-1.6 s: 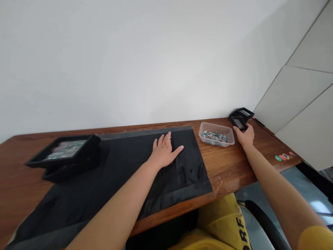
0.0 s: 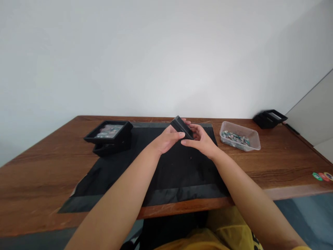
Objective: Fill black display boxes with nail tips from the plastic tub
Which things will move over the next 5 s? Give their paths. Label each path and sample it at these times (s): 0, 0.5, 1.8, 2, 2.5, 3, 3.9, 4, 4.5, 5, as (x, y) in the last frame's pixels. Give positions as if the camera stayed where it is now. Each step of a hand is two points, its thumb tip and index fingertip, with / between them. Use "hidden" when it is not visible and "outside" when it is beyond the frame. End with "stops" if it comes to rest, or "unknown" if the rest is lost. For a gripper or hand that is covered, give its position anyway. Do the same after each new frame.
black display box with clear windows: (182, 128) (186, 135) (190, 129) (192, 124) (191, 129) (191, 130) (190, 126) (189, 126) (188, 128) (188, 129)
left hand: (185, 133)/(188, 122) (173, 117)/(195, 128) (196, 142)/(182, 117) (192, 131)/(189, 128) (194, 132)/(187, 137) (191, 136)/(191, 137) (189, 138)/(188, 131) (189, 138)/(187, 131) (189, 136)/(186, 131) (189, 137)/(188, 123)
right hand: (179, 143)/(188, 127) (184, 150)/(188, 122) (193, 130)/(197, 133) (194, 130)/(197, 133) (193, 135)/(194, 134) (193, 138)/(190, 124) (192, 136)/(189, 123) (192, 136)/(191, 123) (192, 138)/(194, 132) (192, 138)/(195, 132)

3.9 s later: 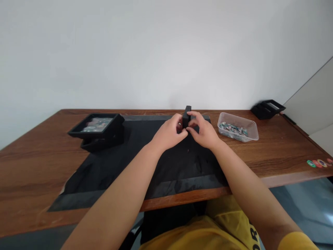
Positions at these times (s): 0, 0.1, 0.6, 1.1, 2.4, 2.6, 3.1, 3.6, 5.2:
black display box with clear windows: (186, 117) (186, 117) (184, 120) (184, 121) (187, 124) (187, 126) (189, 125) (188, 127) (166, 126)
left hand: (186, 130)/(184, 123) (185, 131)/(184, 123) (186, 128)/(182, 123) (185, 129)/(184, 114) (188, 123)/(186, 114) (189, 124)/(189, 117) (190, 122)/(185, 116) (178, 126)/(172, 123) (166, 117)/(163, 119)
right hand: (189, 129)/(185, 114) (189, 128)/(187, 115) (189, 130)/(191, 124) (189, 130)/(191, 124) (187, 127)/(192, 121) (188, 130)/(192, 120) (192, 124)/(196, 119) (198, 115)/(200, 115) (190, 131)/(185, 131)

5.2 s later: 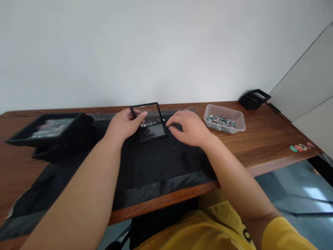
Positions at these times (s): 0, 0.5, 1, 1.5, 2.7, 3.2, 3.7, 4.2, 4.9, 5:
bunch of nail tips: hidden hidden hidden (208, 122) (209, 107) (209, 101) (182, 114) (174, 121) stops
right hand: (174, 127)/(169, 127) (208, 118)/(212, 116) (210, 127)/(206, 121) (209, 127)/(206, 123) (209, 106)/(210, 107) (208, 99)/(210, 102) (179, 109)/(184, 112) (170, 117)/(175, 120) stops

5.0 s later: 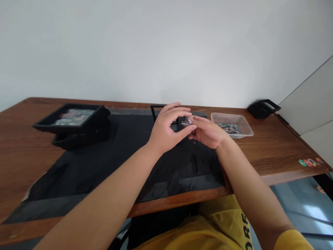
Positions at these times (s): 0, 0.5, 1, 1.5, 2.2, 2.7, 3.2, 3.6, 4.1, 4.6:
dark teal nail tip: hidden hidden hidden hidden hidden (161, 130) (153, 128) (152, 129) (153, 127) (160, 130)
left hand: (192, 123)/(191, 116) (189, 121)/(188, 115) (175, 125)/(173, 119) (171, 130)/(169, 125) (165, 136)/(168, 128) (164, 133)/(166, 125) (155, 133)/(154, 127) (152, 133)/(153, 126) (152, 129)/(149, 129) (161, 131)/(156, 132)

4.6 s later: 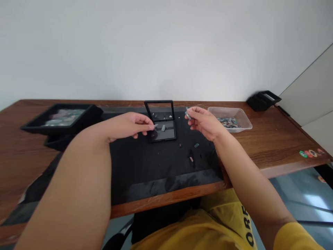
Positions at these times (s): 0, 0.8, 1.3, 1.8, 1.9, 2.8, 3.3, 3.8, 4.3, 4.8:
left hand: (156, 128)/(152, 129) (158, 126)/(158, 128) (164, 133)/(162, 125) (156, 131)/(152, 124) (156, 130)/(153, 125) (156, 122)/(155, 124) (159, 130)/(155, 129) (164, 130)/(162, 124) (165, 130)/(163, 127) (161, 127)/(161, 127)

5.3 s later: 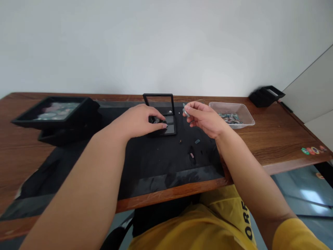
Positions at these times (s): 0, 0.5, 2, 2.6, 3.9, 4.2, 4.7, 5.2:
left hand: (166, 125)/(164, 121) (168, 123)/(160, 125) (155, 128)/(159, 124) (156, 125)/(148, 128) unknown

